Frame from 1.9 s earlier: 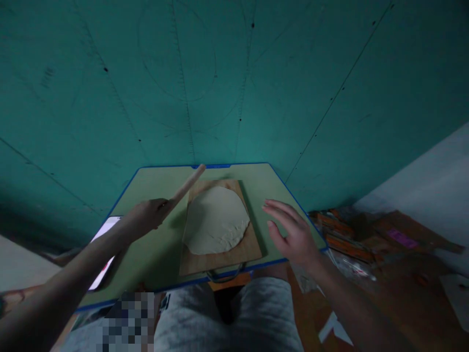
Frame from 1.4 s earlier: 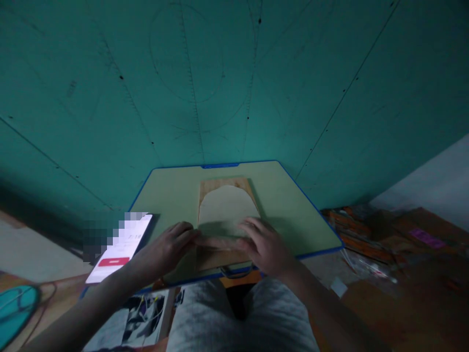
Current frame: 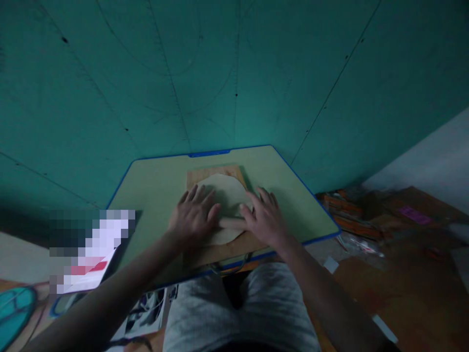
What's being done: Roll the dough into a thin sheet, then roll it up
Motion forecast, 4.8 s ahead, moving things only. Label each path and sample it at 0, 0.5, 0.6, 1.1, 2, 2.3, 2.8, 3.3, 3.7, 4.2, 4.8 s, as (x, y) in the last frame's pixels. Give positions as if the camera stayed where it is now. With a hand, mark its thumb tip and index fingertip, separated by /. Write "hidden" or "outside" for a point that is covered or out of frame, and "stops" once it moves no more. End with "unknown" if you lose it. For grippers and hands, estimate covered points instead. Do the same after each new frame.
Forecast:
wooden rolling pin: (221, 223) (220, 236) (218, 226) (218, 220) (220, 218) (220, 202) (223, 203) (222, 210) (217, 199) stops
left hand: (217, 206)/(213, 192) (220, 230)/(215, 204) (222, 220)/(216, 200) (228, 219)/(219, 199) (222, 222)/(226, 205) (220, 181)/(216, 178) (223, 192)/(223, 190) (231, 209)/(227, 200) (225, 199)/(227, 190) (221, 199)/(223, 193) (235, 194)/(231, 186)
right hand: (241, 207)/(245, 194) (242, 225)/(241, 209) (243, 213)/(243, 200) (250, 204)/(246, 194) (254, 193)/(249, 185) (240, 165)/(239, 165) (242, 171)/(239, 168) (249, 174)/(245, 170) (256, 219)/(243, 210) (248, 240)/(240, 215) (233, 165)/(232, 167)

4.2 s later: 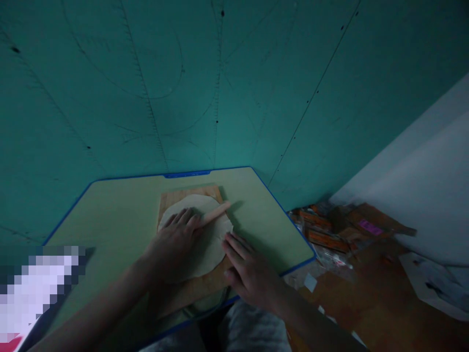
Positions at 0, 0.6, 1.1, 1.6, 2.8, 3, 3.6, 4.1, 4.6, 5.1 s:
wooden rolling pin: (194, 227) (195, 228) (207, 250) (208, 238) (204, 233) (203, 225) (204, 246) (201, 227) (199, 218) (163, 210)
left hand: (198, 228)/(200, 220) (214, 221)/(210, 211) (224, 243)/(217, 220) (213, 236)/(204, 219) (202, 225)/(198, 211) (201, 214)/(200, 206) (210, 248)/(199, 224) (205, 215)/(198, 208) (198, 223)/(196, 220) (167, 214)/(164, 220)
right hand: (225, 276)/(218, 246) (212, 189)/(211, 190) (219, 210)/(219, 198) (226, 223)/(225, 209) (222, 218)/(224, 205) (219, 206)/(222, 195) (226, 237)/(225, 218) (215, 208)/(219, 198) (236, 215)/(229, 205) (217, 243)/(209, 239)

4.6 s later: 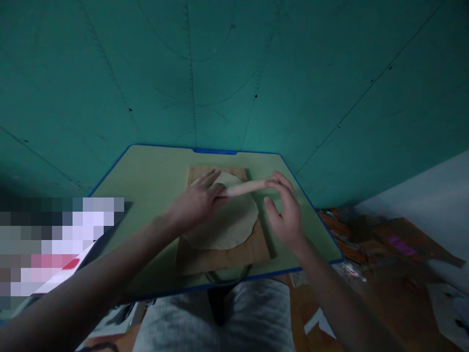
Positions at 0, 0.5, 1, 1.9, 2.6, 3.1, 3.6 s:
wooden rolling pin: (226, 193) (197, 168) (200, 174) (209, 194) (218, 236) (138, 212) (148, 210)
left hand: (224, 198)/(221, 195) (197, 183)/(192, 189) (197, 190)/(190, 195) (207, 207)/(206, 210) (202, 248)/(216, 233) (152, 212)/(156, 215) (150, 208)/(147, 206)
right hand: (266, 196)/(259, 185) (241, 221)/(233, 215) (247, 218)/(239, 208) (251, 197)/(241, 185) (246, 251)/(242, 222) (249, 222)/(242, 199) (256, 221)/(236, 212)

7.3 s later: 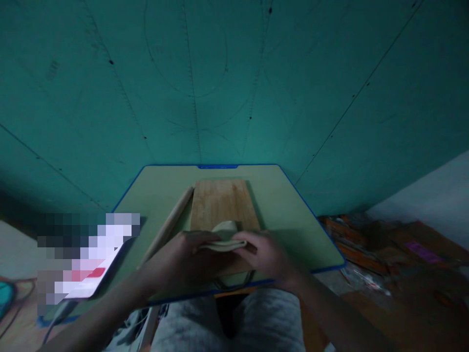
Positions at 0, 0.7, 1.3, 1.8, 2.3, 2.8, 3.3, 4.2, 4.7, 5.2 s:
wooden rolling pin: (168, 227) (168, 227) (168, 227) (168, 227) (168, 227) (165, 220) (210, 232) (209, 280) (216, 226) (206, 298)
pale dough: (223, 238) (229, 225) (221, 219) (228, 224) (224, 235) (221, 234) (224, 235) (222, 233) (224, 222) (221, 235)
left hand: (214, 248)/(223, 244) (223, 232)/(224, 231) (227, 224)/(232, 222) (226, 230)/(235, 227) (213, 223)/(209, 225) (164, 228)/(160, 234) (204, 231)/(212, 218) (213, 260)/(207, 233) (208, 206)/(207, 205) (207, 258)/(202, 235)
right hand: (233, 243)/(227, 237) (234, 223)/(232, 219) (221, 232)/(221, 208) (231, 234)/(228, 206) (228, 233)/(222, 219) (229, 238)/(219, 218) (230, 195)/(229, 201) (233, 235)/(231, 216) (231, 199)/(233, 191) (226, 246)/(232, 219)

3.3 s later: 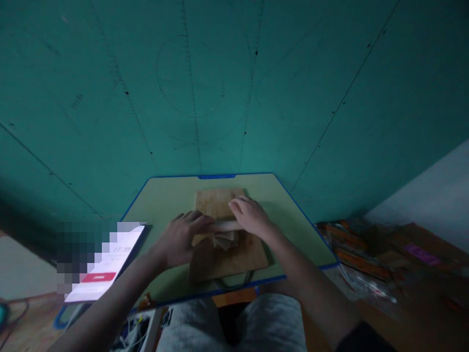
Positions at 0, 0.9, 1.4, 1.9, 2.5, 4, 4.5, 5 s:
wooden rolling pin: (214, 227) (215, 252) (219, 222) (214, 256) (217, 228) (214, 258) (215, 217) (217, 205)
pale dough: (225, 238) (223, 236) (225, 226) (222, 238) (224, 230) (222, 237) (224, 220) (222, 213)
left hand: (207, 234)/(214, 222) (215, 260)/(209, 236) (210, 211)/(208, 211) (210, 259)/(204, 238) (212, 207)/(205, 203) (216, 250)/(206, 228) (212, 203)/(207, 201) unknown
right hand: (230, 200)/(228, 206) (233, 237)/(231, 220) (231, 205)/(233, 197) (227, 247)/(231, 222) (227, 210)/(233, 195) (231, 243)/(234, 222) (226, 197)/(228, 196) (229, 186)/(230, 189)

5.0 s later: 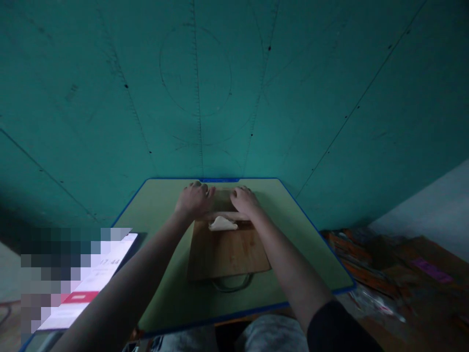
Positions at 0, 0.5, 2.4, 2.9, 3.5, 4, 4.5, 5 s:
wooden rolling pin: (218, 215) (221, 218) (216, 222) (215, 256) (161, 248) (163, 253) stops
pale dough: (223, 223) (222, 225) (221, 229) (222, 238) (221, 234) (212, 254) (215, 252) (223, 241)
right hand: (231, 193)/(232, 196) (235, 193)/(234, 196) (233, 204)/(233, 204) (234, 245)/(234, 229) (215, 224)/(213, 220) (215, 268)/(200, 256) (218, 260)/(201, 248) (218, 234)/(209, 226)

